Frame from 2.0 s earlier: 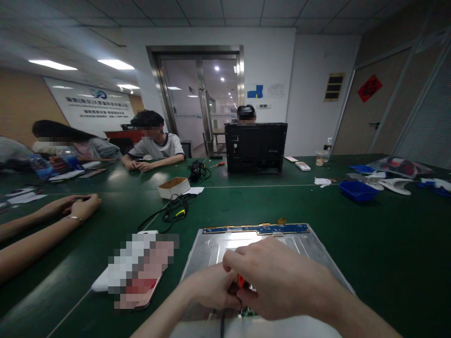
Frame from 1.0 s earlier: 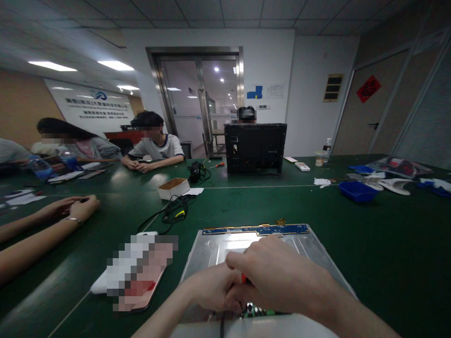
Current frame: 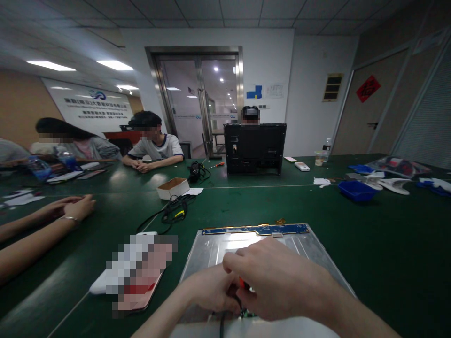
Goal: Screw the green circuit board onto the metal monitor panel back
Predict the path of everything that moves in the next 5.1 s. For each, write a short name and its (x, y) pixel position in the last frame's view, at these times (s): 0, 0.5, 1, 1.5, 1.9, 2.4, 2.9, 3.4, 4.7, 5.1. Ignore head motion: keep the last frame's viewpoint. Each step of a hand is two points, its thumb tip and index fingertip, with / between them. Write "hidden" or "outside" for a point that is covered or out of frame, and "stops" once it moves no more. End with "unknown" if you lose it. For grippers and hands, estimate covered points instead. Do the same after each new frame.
right hand: (241, 295)/(236, 282) (246, 302)/(234, 287) (241, 294)/(238, 287) (240, 288)/(240, 278) (242, 291)/(237, 282) (240, 283)/(241, 276) (237, 288)/(237, 275) (240, 292)/(234, 280) (233, 286)/(237, 273) (241, 295)/(230, 279)

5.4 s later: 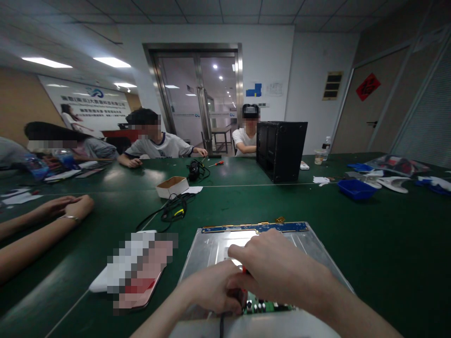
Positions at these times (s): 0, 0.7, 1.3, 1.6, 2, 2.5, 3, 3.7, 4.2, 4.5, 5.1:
orange and black screwdriver: (245, 271) (242, 277) (242, 273) (245, 271) (244, 273) (244, 280) (242, 277) (244, 277) (243, 278) (244, 277) (241, 280)
right hand: (236, 281)/(240, 269) (239, 286)/(238, 278) (237, 282)/(237, 272) (239, 279)/(240, 271) (239, 280)/(239, 271) (239, 289)/(234, 275) (240, 284)/(235, 273) (243, 285)/(234, 274) (242, 286)/(236, 274) (241, 284)/(238, 272) (243, 296)/(234, 278)

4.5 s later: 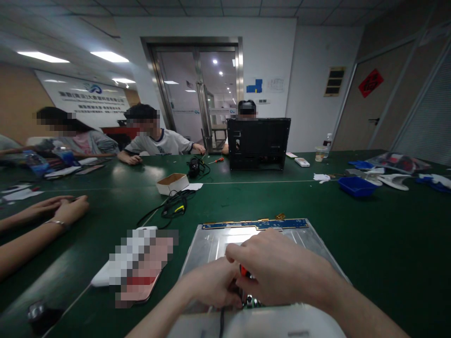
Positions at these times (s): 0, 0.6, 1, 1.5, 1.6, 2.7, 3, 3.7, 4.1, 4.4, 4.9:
orange and black screwdriver: (244, 272) (240, 276) (244, 271) (241, 273) (242, 272) (245, 270) (247, 266) (263, 222) (293, 218) (300, 223) (303, 217)
left hand: (234, 308)/(238, 306) (233, 309)/(239, 300) (236, 312)/(237, 306) (235, 308)/(238, 306) (236, 310)/(239, 308) (237, 313)/(238, 305) (235, 315)/(238, 308) (227, 240)/(229, 236) (240, 254)/(242, 251) (239, 251)/(237, 253) (278, 258)/(284, 260)
right hand: (241, 280)/(238, 268) (242, 291)/(234, 274) (241, 278)/(234, 268) (239, 280)/(235, 270) (239, 280)/(236, 269) (240, 286)/(240, 270) (243, 279)/(236, 265) (265, 229)/(260, 219) (291, 217)/(291, 218) (303, 220)/(301, 223) (307, 213)/(305, 217)

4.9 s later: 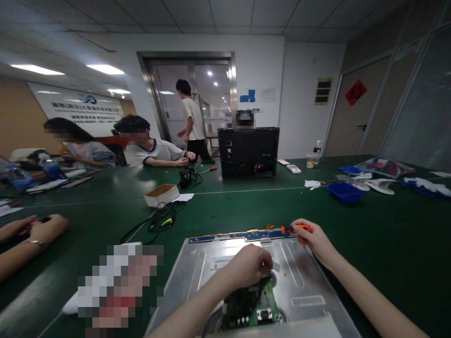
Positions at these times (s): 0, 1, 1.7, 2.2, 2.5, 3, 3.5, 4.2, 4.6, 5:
orange and black screwdriver: (288, 229) (288, 232) (292, 232) (279, 239) (277, 250) (276, 248) (275, 249) (273, 252) stops
left hand: (265, 273)/(271, 276) (268, 279)/(269, 282) (266, 277)/(272, 281) (266, 280)/(273, 282) (265, 280)/(275, 284) (264, 279)/(272, 280) (266, 279)/(272, 280) (265, 279)/(274, 282) (265, 280)/(273, 280) (265, 281)/(271, 278)
right hand: (291, 225)/(291, 228) (291, 226)/(291, 228) (300, 220)/(297, 225) (281, 220)/(279, 207) (279, 241)/(277, 226) (278, 243)/(277, 227) (276, 246)/(275, 228) (269, 250)/(267, 234) (271, 252)/(263, 231) (268, 248)/(265, 233)

